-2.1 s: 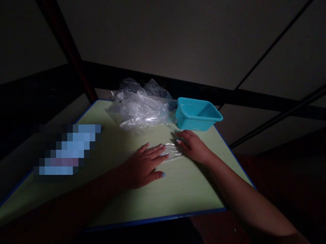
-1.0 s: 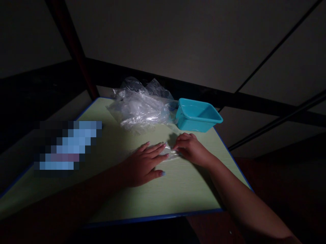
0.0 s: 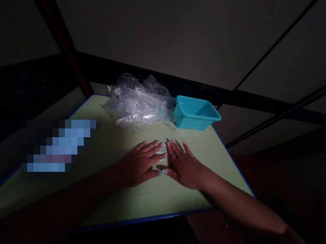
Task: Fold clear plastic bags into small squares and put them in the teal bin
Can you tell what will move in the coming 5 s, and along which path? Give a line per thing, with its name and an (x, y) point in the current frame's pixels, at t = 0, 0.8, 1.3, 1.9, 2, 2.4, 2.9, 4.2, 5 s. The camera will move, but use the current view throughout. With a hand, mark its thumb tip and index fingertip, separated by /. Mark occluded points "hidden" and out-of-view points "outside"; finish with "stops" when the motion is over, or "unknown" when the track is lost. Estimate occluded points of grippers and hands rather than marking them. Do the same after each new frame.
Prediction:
flat clear plastic bag: (160, 151) (159, 152) (160, 152) (159, 152) (159, 152) (159, 151) (151, 154) stops
left hand: (160, 174)/(166, 156) (160, 172)/(164, 152) (159, 172)/(164, 150) (159, 180)/(166, 155) (157, 179)/(165, 155) (151, 158)/(155, 134) (125, 124)/(135, 115) (136, 170)/(137, 132) (137, 149)/(129, 146)
right hand: (161, 171)/(165, 146) (161, 165)/(160, 143) (166, 168)/(169, 144) (186, 138)/(184, 136) (186, 142)/(185, 141) (167, 153)/(164, 132) (159, 165)/(152, 145) (160, 175)/(149, 158) (159, 186)/(146, 163)

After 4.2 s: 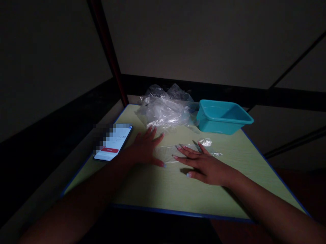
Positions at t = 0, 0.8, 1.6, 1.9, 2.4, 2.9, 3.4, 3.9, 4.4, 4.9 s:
left hand: (164, 168)/(163, 134) (164, 149)/(158, 146) (165, 155)/(160, 151) (166, 151)/(164, 142) (163, 141)/(160, 144) (167, 146)/(165, 147) (167, 149)/(167, 151) (166, 145)/(165, 149) (162, 146)/(161, 140) (166, 153)/(165, 137)
right hand: (186, 175)/(175, 158) (186, 185)/(173, 162) (185, 185)/(173, 159) (185, 167)/(177, 147) (185, 179)/(176, 168) (185, 178)/(176, 170) (184, 175)/(175, 153) (184, 179)/(173, 159) (185, 181)/(173, 157) (184, 177)/(175, 156)

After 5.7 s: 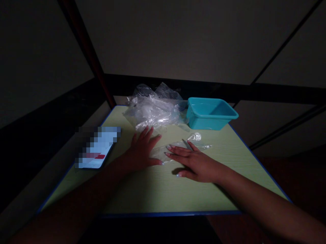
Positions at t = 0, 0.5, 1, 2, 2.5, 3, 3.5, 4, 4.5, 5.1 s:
left hand: (162, 163)/(160, 137) (159, 153)/(158, 136) (154, 143)/(151, 148) (156, 152)/(153, 151) (155, 146)/(151, 152) (154, 145)/(151, 153) (156, 151)/(151, 152) (154, 151)/(151, 151) (164, 163)/(168, 149) (162, 173)/(166, 147)
right hand: (177, 175)/(166, 155) (177, 167)/(166, 153) (177, 175)/(166, 159) (177, 175)/(165, 159) (177, 174)/(165, 152) (177, 175)/(166, 154) (178, 173)/(168, 153) (178, 173)/(171, 150) (180, 178)/(170, 152) (180, 179)/(170, 152)

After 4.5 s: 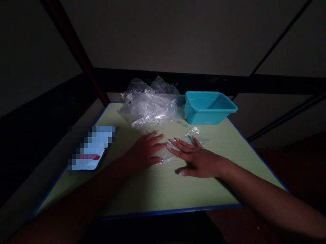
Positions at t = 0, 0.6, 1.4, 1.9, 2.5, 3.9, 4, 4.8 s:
left hand: (163, 161)/(166, 145) (161, 171)/(164, 144) stops
right hand: (179, 175)/(169, 149) (180, 175)/(168, 149) (182, 187)/(168, 156) (191, 184)/(177, 150) (199, 176)/(188, 147) (190, 149)/(186, 131) (193, 138)/(189, 126) (196, 134)/(192, 132)

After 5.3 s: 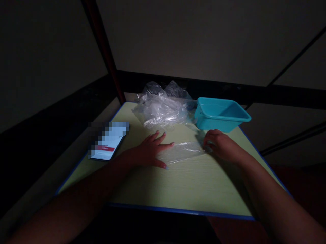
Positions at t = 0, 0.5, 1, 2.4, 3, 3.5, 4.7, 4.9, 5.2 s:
left hand: (167, 171)/(172, 144) (166, 169)/(170, 145) (167, 170)/(171, 145) (167, 171)/(172, 144) (167, 170)/(171, 145) (167, 171)/(171, 145) (180, 166)/(179, 145) (180, 165)/(180, 144) (182, 171)/(186, 147)
right hand: (209, 144)/(204, 146) (215, 144)/(202, 142) (205, 144)/(199, 145) (201, 143)/(198, 144) (205, 138)/(198, 134) (192, 152)/(189, 134) (179, 157)/(177, 139) (180, 156)/(177, 138) (188, 147)/(186, 130)

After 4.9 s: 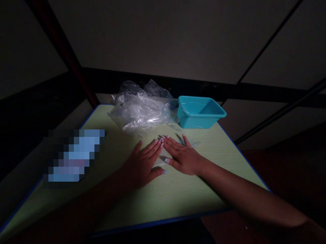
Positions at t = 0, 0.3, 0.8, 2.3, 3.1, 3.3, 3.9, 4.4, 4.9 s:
flat clear plastic bag: (162, 156) (164, 157) (164, 157) (165, 149) (166, 150) stops
left hand: (165, 169)/(164, 147) (167, 176)/(170, 149) (166, 177)/(172, 155) unknown
right hand: (165, 159)/(161, 140) (172, 148)/(169, 131) (172, 148)/(168, 132) (198, 144)/(198, 141) (195, 144)/(199, 144) (197, 146)/(201, 145) (194, 143)/(198, 144) (192, 142)/(196, 144) (192, 139)/(198, 140)

